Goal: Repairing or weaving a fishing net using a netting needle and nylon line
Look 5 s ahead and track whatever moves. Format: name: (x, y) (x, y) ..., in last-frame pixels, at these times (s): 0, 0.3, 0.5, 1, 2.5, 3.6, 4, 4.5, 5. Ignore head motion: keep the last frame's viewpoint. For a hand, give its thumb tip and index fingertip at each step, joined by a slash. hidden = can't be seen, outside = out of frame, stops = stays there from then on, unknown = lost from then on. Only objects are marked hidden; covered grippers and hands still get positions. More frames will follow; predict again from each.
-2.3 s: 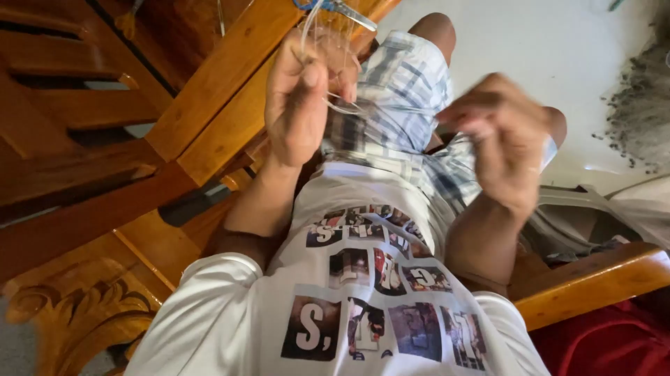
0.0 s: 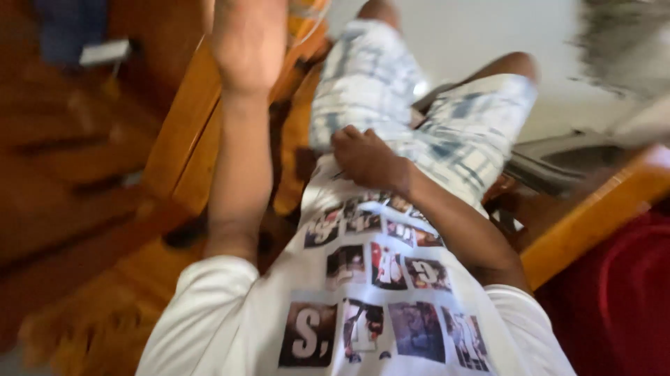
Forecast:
blue netting needle: hidden (528, 43) (637, 12) (449, 50) outside outside outside (330, 2) (366, 31)
clear nylon fishing net with white edge cord: (306, 19) hidden hidden hidden hidden outside outside hidden hidden
left hand: (253, 4)/outside outside outside (394, 55)/outside outside outside (227, 0)/outside (326, 37)/(326, 22) (346, 59)/(348, 43)
right hand: (339, 167)/(341, 156) (509, 66)/(511, 47) (613, 35)/outside (393, 59)/(445, 28) (351, 3)/(369, 1) (276, 59)/(279, 54) (307, 43)/(319, 37) outside (365, 53)/(346, 11)

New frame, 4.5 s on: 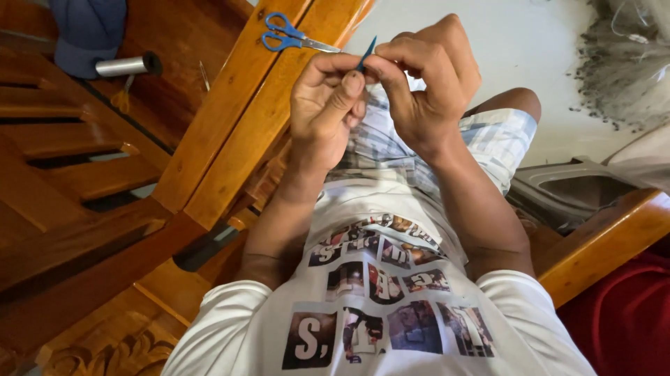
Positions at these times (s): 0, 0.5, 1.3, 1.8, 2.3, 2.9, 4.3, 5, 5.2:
blue netting needle: (365, 56) (397, 85) (363, 45) (409, 59) outside outside (647, 22) (527, 28) (487, 45)
clear nylon fishing net with white edge cord: hidden hidden outside outside outside outside outside (352, 43) (338, 64)
left hand: (357, 83)/(356, 68) (376, 107)/(380, 94) (348, 73)/(354, 65) (332, 106)/(320, 84) outside (292, 4)/outside (379, 0)/outside (382, 77)/(354, 81) (374, 91)/(343, 94)
right hand: (371, 61)/(380, 51) (397, 107)/(379, 65) (383, 65)/(373, 54) (429, 48)/(397, 83) outside outside outside (558, 16)/outside (601, 85)/(584, 54)

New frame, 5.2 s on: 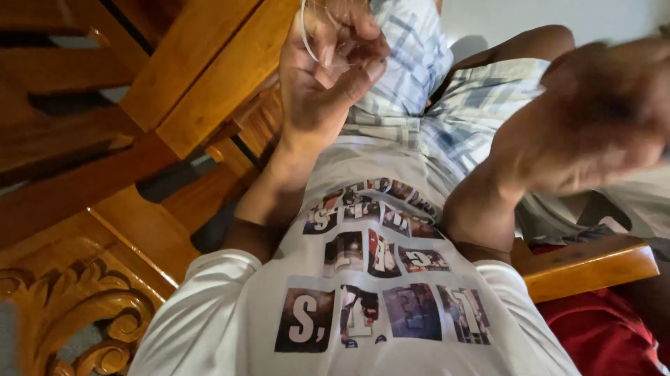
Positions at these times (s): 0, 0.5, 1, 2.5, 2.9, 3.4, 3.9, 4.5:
blue netting needle: (535, 40) (396, 65) (407, 58) (455, 117) (467, 124) (523, 79) (515, 92) (381, 48)
clear nylon fishing net with white edge cord: (327, 33) (324, 62) (331, 53) (340, 55) (358, 42) (363, 17) (340, 9) (328, 32)
left hand: (376, 66)/(336, 61) (315, 71)/(317, 54) (317, 57)/(322, 54) (364, 83)/(323, 68) (357, 57)/(360, 26) (361, 68)/(354, 50) (359, 61)/(331, 40) (346, 145)/(315, 71)
right hand: (641, 128)/(642, 85) (345, 111)/(344, 63) (361, 66)/(364, 69) (401, 116)/(400, 109) (410, 117)/(409, 111) (466, 56)/(473, 57) (456, 95)/(455, 92) (373, 40)/(362, 45)

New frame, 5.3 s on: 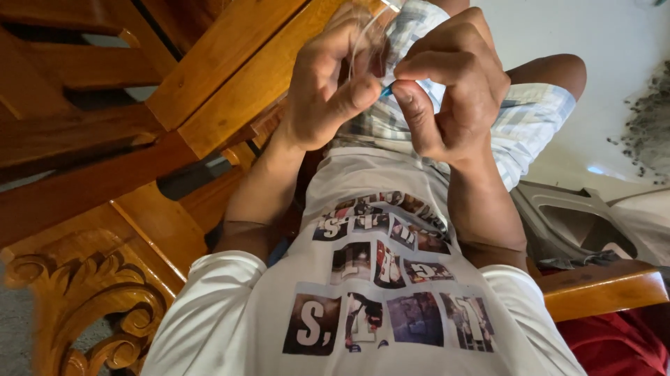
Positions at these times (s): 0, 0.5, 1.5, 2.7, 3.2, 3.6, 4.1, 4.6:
blue netting needle: (392, 90) (397, 95) (531, 26) (468, 105) (461, 124) (490, 206) (459, 158) (446, 86)
clear nylon fishing net with white edge cord: (364, 47) (378, 28) (380, 27) (352, 46) (372, 67) (354, 47) (365, 63) (379, 54)
left hand: (370, 90)/(361, 83) (403, 56)/(370, 63) (400, 71)/(383, 58) (372, 88)/(357, 73) (382, 103)/(372, 88) (372, 101)/(351, 78) (390, 134)/(360, 77) (414, 159)/(376, 77)
right hand: (403, 83)/(403, 74) (408, 99)/(411, 79) (466, 41)/(476, 23) (424, 82)/(417, 89) (433, 106)/(416, 99) (463, 217)/(451, 187) (486, 183)/(448, 146) (428, 84)/(440, 74)

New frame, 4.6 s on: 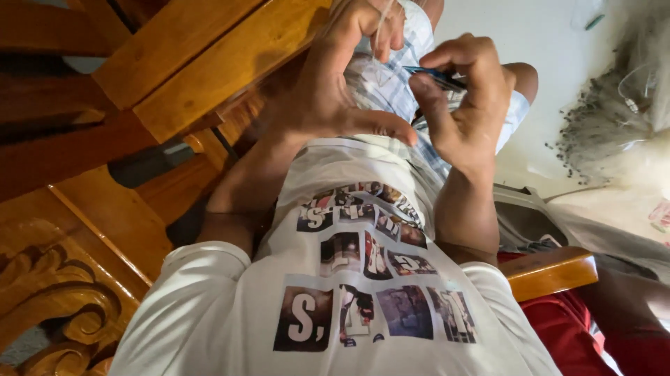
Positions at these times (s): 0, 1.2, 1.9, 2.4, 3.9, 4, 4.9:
blue netting needle: (438, 76) (393, 104) (485, 196) (525, 70) (412, 24) (423, 30) hidden
clear nylon fishing net with white edge cord: (383, 33) (378, 70) (405, 24) (367, 35) (358, 7) outside outside
left hand: (411, 145)/(378, 58) (347, 103)/(368, 103) (395, 115)/(381, 98) (359, 89)/(357, 76) (377, 77)/(348, 59) (379, 71)/(352, 51) (364, 67)/(332, 56)
right hand: (421, 73)/(433, 64) (392, 105)/(404, 95) (566, 274)/(540, 253) (522, 77)/(506, 60) (409, 23)/(407, 11) (419, 34)/(422, 21) (470, 126)/(467, 132)

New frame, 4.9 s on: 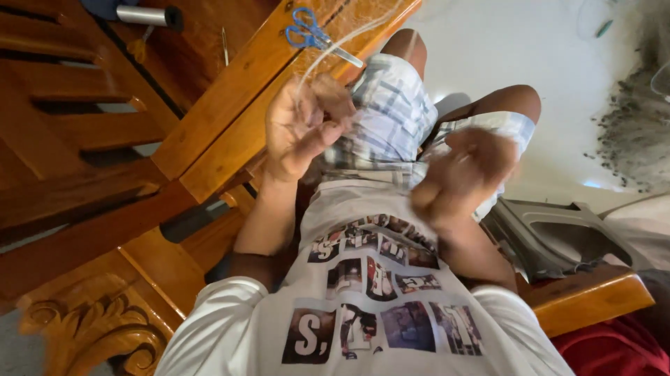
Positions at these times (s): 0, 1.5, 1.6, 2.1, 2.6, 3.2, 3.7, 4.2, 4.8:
blue netting needle: hidden (529, 303) (465, 185) (462, 176) (401, 165) (430, 135) (419, 98) (437, 89) (364, 236)
clear nylon fishing net with white edge cord: (325, 68) (346, 97) (340, 92) (337, 86) (337, 102) (342, 112) (336, 105) (350, 81) (360, 88)
left hand: (337, 127)/(310, 124) (352, 136)/(354, 132) (349, 131)/(352, 127) (342, 113)/(346, 109) (337, 126)/(342, 121) (351, 142)/(342, 145) (331, 130)/(328, 124) (347, 107)/(342, 109) (363, 112)/(350, 120)
right hand: (460, 156)/(459, 163) (490, 229)/(486, 214) (446, 164)/(449, 165) (424, 156)/(412, 157) (374, 130)/(372, 123) (396, 142)/(385, 138) (374, 99)/(376, 103) (400, 81)/(395, 82) (337, 199)/(321, 186)

